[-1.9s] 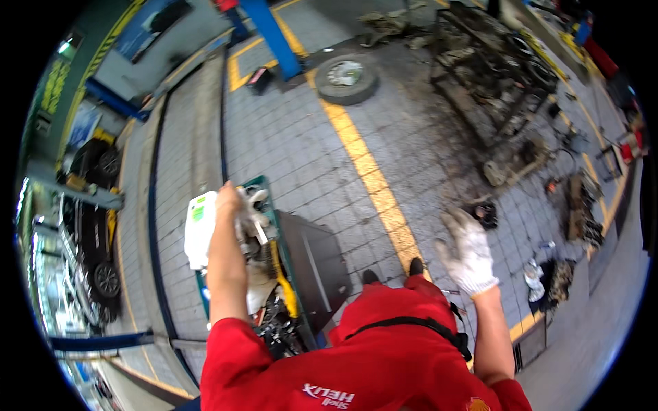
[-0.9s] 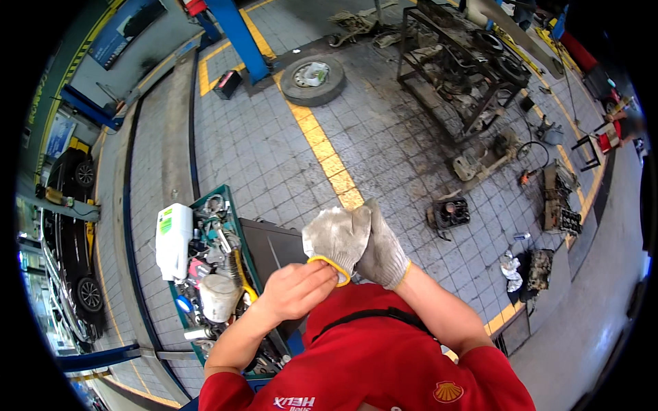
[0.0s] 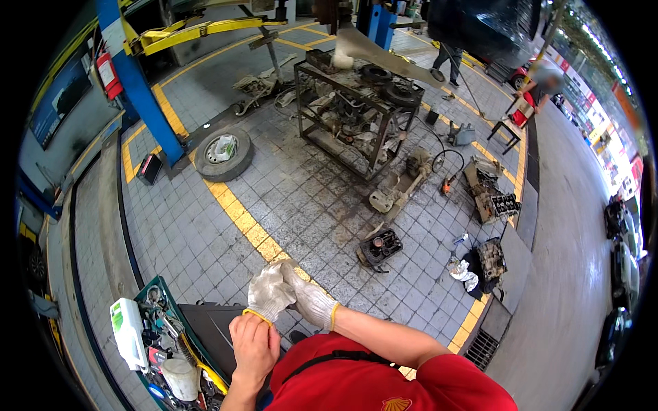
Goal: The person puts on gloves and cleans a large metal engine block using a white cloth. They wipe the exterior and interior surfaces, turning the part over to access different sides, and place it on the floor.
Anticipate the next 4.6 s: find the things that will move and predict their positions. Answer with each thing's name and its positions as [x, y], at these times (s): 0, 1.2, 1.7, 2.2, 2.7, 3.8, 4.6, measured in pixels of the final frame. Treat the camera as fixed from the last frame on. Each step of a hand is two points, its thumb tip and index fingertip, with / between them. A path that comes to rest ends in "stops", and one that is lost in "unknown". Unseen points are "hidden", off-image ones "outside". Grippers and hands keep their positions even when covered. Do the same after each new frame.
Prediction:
left hand: [273, 329]/[269, 324] [302, 309]/[300, 295] [311, 320]/[305, 300] [290, 294]/[293, 278] [293, 280]/[304, 272] [332, 273]/[324, 260] [363, 335]/[349, 341]
right hand: [286, 266]/[270, 275] [310, 298]/[317, 301] [310, 308]/[317, 301] [296, 322]/[303, 316] [297, 314]/[306, 309] [330, 301]/[328, 299] [360, 315]/[354, 304]

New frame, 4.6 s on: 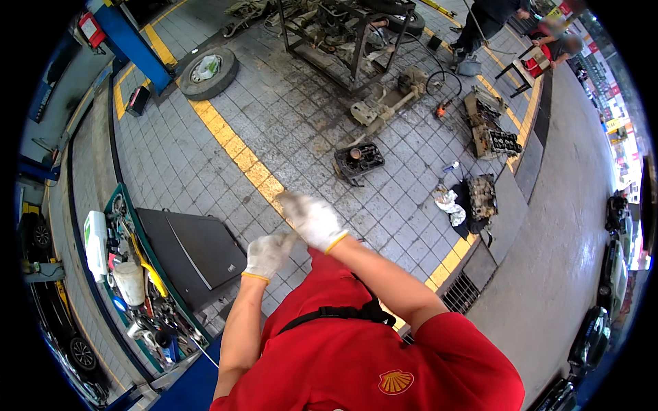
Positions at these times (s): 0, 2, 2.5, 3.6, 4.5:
left hand: [294, 237]/[283, 245] [428, 235]/[418, 251] [458, 219]/[449, 231] [467, 178]/[465, 171] [470, 179]/[466, 174]
right hand: [284, 208]/[283, 197] [482, 307]/[473, 309] [498, 288]/[490, 293] [485, 219]/[490, 220] [483, 223]/[487, 223]

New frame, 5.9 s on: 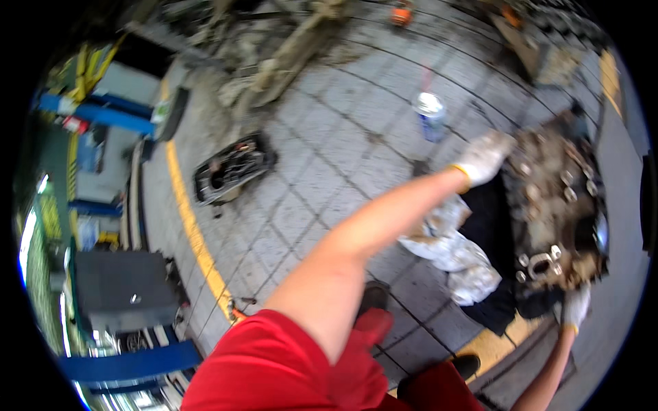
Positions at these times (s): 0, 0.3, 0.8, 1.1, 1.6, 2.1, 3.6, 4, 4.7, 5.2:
left hand: [501, 153]/[509, 143] [511, 141]/[505, 144] [512, 140]/[505, 143] [512, 140]/[506, 143] [512, 140]/[506, 142] [512, 140]/[506, 142] [511, 140]/[506, 142] [504, 155]/[512, 142] [506, 138]/[496, 136] [471, 86]/[495, 108]

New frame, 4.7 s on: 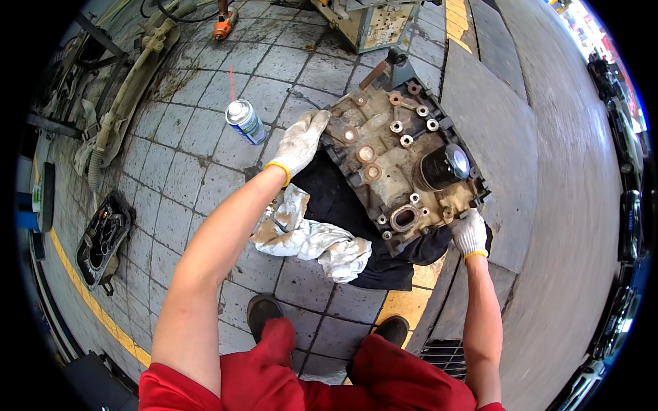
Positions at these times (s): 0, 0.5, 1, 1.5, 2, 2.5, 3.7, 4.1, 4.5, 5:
stained white cloth: [311, 239] [311, 239] [311, 239] [311, 239] [308, 240] [244, 218] [259, 195] [252, 229] [257, 231] [262, 232]
left hand: [324, 113]/[319, 115] [276, 78]/[311, 89] [260, 63]/[296, 74] [336, 275]/[354, 254] [312, 255]/[328, 242] [213, 198]/[225, 187] [290, 196]/[297, 180] [283, 242]/[294, 227] [285, 238]/[295, 224] [283, 239]/[295, 222]
right hand: [450, 219]/[462, 213] [450, 218]/[461, 211] [448, 217]/[461, 207] [449, 216]/[462, 209] [450, 214]/[463, 206] [449, 213]/[463, 209] [451, 220]/[462, 220] [444, 217]/[449, 219] [431, 234]/[439, 239] [436, 238]/[439, 237]

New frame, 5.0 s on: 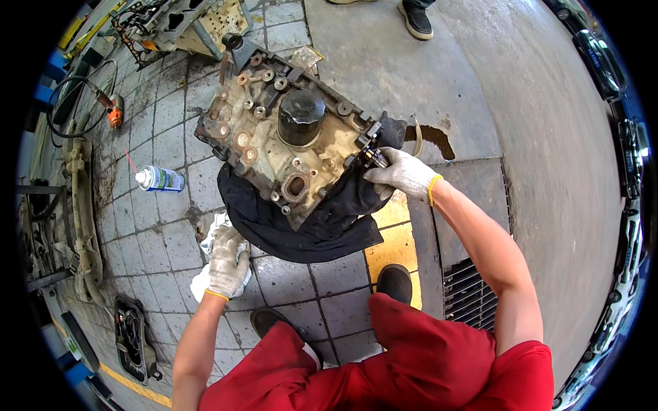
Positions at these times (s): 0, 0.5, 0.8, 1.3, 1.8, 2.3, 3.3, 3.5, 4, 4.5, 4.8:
metal engine block: [286, 128] [292, 139] [292, 143] [290, 131] [286, 131] [283, 134] [273, 154] [269, 172] [260, 219] [256, 241] [259, 240]
left hand: [243, 254]/[242, 234] [242, 253]/[241, 234] [243, 253]/[243, 234] [222, 221]/[216, 206] [174, 91]/[176, 85] [239, 15]/[212, 35] [178, 83]/[177, 107] [157, 124]/[159, 141] [132, 227]/[147, 222] [133, 255]/[135, 242] [127, 247]/[140, 238]
right hand: [366, 175]/[375, 171] [372, 146]/[373, 160] [366, 156]/[374, 160] [358, 164]/[370, 170] [360, 159]/[367, 168] [358, 163]/[366, 171] [350, 188]/[354, 180] [350, 213]/[360, 193] [344, 272]/[356, 242] [341, 292]/[355, 268] [344, 297]/[362, 276]

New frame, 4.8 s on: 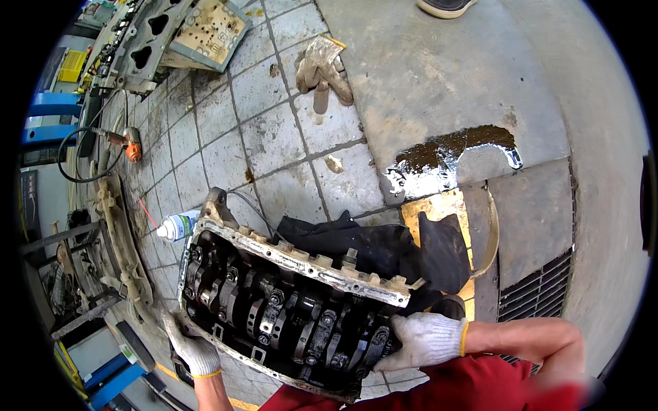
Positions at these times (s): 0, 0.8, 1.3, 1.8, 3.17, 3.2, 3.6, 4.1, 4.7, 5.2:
metal engine block: [293, 303] [288, 315] [287, 312] [288, 310] [283, 300] [282, 300] [283, 300] [275, 297] [283, 295] [295, 288]
left hand: [163, 313]/[174, 298] [162, 317]/[171, 302] [163, 318]/[166, 301] [162, 317]/[170, 302] [165, 313]/[176, 301] [165, 313]/[176, 303] [169, 315]/[178, 306] [173, 311]/[187, 307] [177, 310]/[187, 305] [185, 302]/[201, 304]
right hand: [379, 371]/[406, 335] [383, 378]/[401, 359] [370, 355]/[337, 344] [394, 365]/[373, 354] [396, 368]/[376, 311] [395, 368]/[378, 310] [396, 363]/[392, 332] [392, 366]/[374, 345] [414, 353]/[389, 353] [394, 355]/[396, 349]

